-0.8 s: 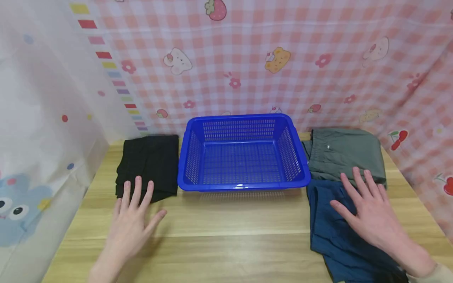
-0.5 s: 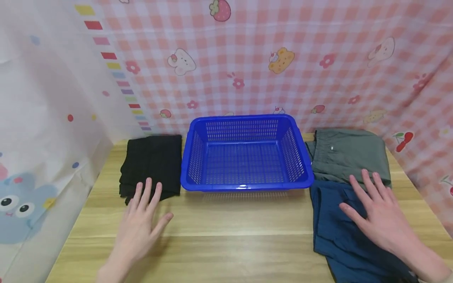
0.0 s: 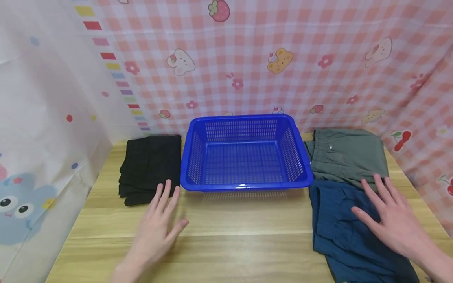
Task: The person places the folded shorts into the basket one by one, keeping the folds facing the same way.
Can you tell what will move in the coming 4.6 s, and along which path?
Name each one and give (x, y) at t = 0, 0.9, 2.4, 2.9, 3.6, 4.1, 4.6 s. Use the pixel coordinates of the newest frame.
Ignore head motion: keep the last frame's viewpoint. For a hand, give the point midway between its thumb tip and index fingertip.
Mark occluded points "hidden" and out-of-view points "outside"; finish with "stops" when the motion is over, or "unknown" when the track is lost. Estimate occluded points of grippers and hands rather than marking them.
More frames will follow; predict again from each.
folded teal shorts: (355, 232) (355, 232) (340, 239) (330, 239) (311, 241) (307, 241) (295, 244)
left hand: (186, 199) (218, 210) (265, 218) (277, 214) (277, 210) (273, 206) (267, 214)
right hand: (349, 191) (359, 206) (336, 216) (327, 218) (307, 219) (321, 213) (313, 222)

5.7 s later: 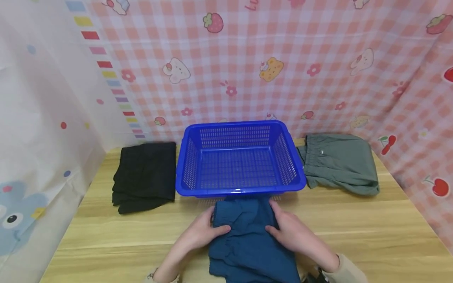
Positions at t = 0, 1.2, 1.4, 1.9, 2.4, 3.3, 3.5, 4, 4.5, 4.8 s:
folded teal shorts: (250, 242) (243, 239) (242, 235) (242, 217) (241, 200) (238, 187) (235, 177) (228, 153) (228, 133) (230, 135)
left hand: (226, 213) (220, 216) (218, 215) (212, 203) (206, 187) (201, 176) (196, 168) (191, 145) (192, 127) (194, 126)
right hand: (264, 210) (263, 213) (264, 210) (271, 194) (276, 183) (272, 166) (270, 157) (263, 132) (260, 115) (258, 118)

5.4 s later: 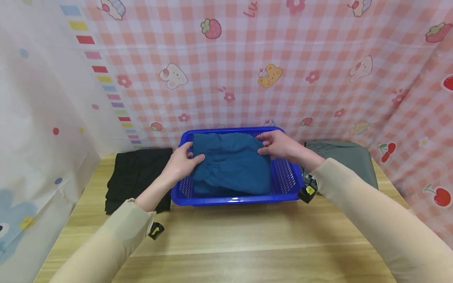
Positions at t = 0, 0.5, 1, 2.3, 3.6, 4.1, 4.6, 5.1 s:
folded teal shorts: (231, 164) (232, 170) (232, 174) stops
left hand: (198, 148) (203, 159) (203, 162) (207, 169) (189, 176) (160, 185) (134, 187) (119, 187)
right hand: (253, 145) (253, 155) (247, 161) (246, 169) (225, 176) unknown

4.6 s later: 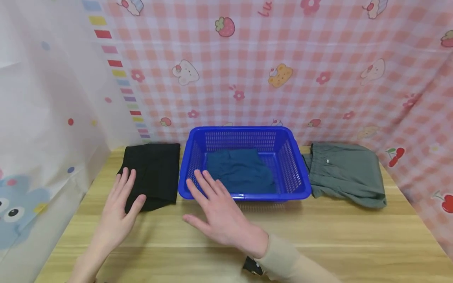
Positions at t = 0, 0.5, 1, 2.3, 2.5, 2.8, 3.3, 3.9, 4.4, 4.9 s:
folded black shorts: (149, 177) (149, 177) (149, 177) (149, 180) (150, 182) (149, 186) (148, 193) (148, 203) (146, 213) (147, 221)
left hand: (144, 180) (130, 179) (119, 180) (132, 179) (131, 183) (132, 183) (128, 182) (130, 186) (132, 199) (131, 198)
right hand: (187, 195) (151, 212) (138, 215) (159, 194) (158, 197) (160, 200) (165, 194) (174, 184) (170, 194) (173, 193)

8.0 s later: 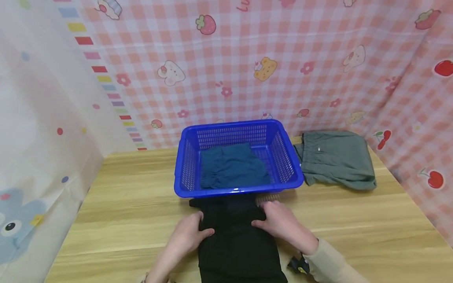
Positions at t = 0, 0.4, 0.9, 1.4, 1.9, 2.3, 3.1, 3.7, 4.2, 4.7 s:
folded black shorts: (235, 242) (236, 240) (234, 240) (231, 233) (229, 212) (230, 204) (230, 199) (231, 181) (229, 146) (227, 132)
left hand: (208, 224) (210, 222) (204, 221) (201, 218) (199, 206) (197, 194) (198, 191) (194, 174) (193, 145) (195, 130)
right hand: (253, 216) (253, 211) (253, 217) (258, 214) (258, 196) (259, 182) (262, 179) (264, 162) (261, 130) (255, 119)

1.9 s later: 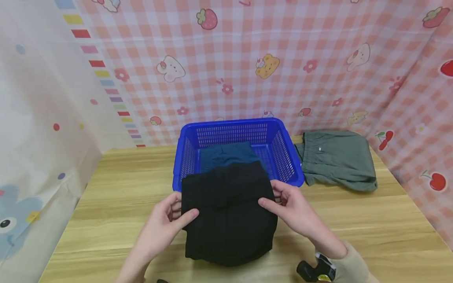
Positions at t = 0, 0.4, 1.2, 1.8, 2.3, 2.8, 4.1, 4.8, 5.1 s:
folded black shorts: (229, 212) (229, 204) (229, 199) (230, 181) (229, 145) (228, 131) (233, 160) stops
left hand: (198, 206) (196, 194) (197, 190) (194, 173) (192, 143) (195, 129) (204, 151) (208, 160) (208, 163)
right hand: (258, 196) (259, 182) (262, 179) (265, 162) (262, 129) (256, 118) (250, 141) (250, 157) (249, 159)

